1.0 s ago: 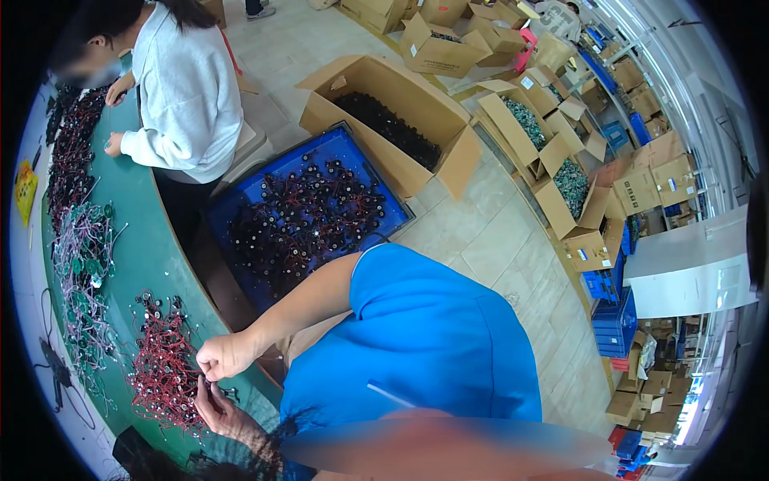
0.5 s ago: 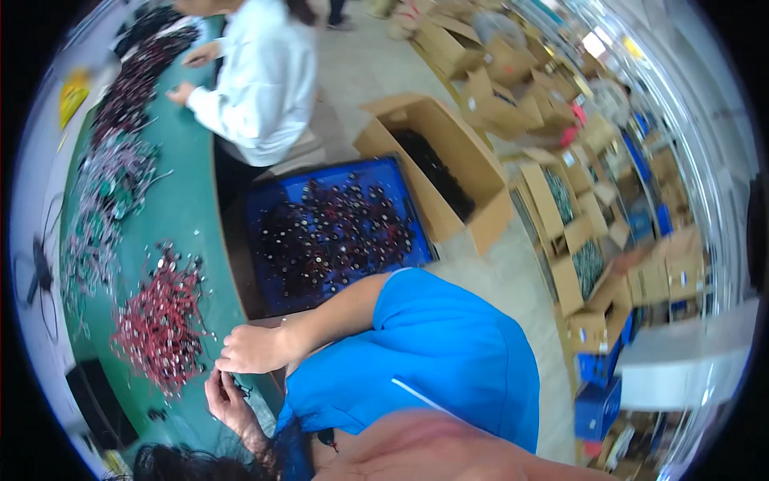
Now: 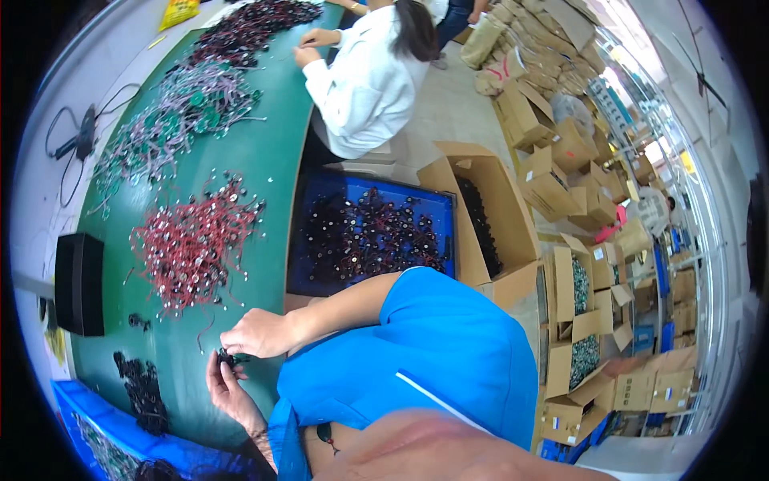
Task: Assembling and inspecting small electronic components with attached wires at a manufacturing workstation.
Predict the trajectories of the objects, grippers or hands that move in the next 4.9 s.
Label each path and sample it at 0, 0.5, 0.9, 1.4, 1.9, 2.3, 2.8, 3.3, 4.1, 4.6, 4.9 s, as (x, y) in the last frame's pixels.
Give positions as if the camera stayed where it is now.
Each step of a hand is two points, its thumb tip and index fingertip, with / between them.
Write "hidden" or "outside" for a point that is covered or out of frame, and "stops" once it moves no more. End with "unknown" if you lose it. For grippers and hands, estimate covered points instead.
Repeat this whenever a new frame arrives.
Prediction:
black plastic housing with red-wired disc: (226, 357) (213, 360) (212, 362) (220, 361) (220, 363) (224, 362) (237, 357) (233, 358) (236, 349) (324, 239) hidden
right hand: (233, 350)/(236, 346) (221, 355)/(225, 355) (225, 361)/(230, 360) (232, 360)/(237, 359) (233, 360)/(240, 359) (236, 354)/(240, 353) (243, 348)/(243, 345) (244, 347)/(247, 345) (250, 342)/(253, 340) (325, 246)/(323, 241) (290, 263)/(285, 257)

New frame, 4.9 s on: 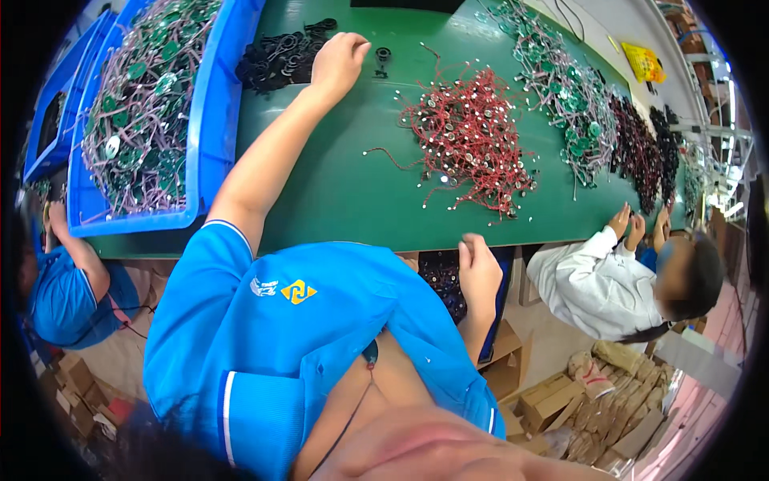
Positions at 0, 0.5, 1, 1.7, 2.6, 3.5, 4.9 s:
black ring-shaped plastic housing: (382, 59) (367, 45) (327, 152) (326, 165) (354, 182) (358, 180) (448, 264)
small disc component with twisted red wire: hidden hidden hidden hidden (362, 175) (362, 180) (448, 263)
left hand: (362, 50)/(356, 43) (371, 52)/(363, 43) (325, 153)/(330, 139) (326, 164)/(331, 150) (354, 182)/(361, 170) (358, 188)/(362, 170) (375, 205)/(380, 196)
right hand: (464, 249)/(468, 242) (451, 212)/(452, 204) (450, 75)/(451, 71) (482, 44)/(485, 37) (370, 178)/(370, 174) (363, 197)/(366, 198) (455, 264)/(460, 264)

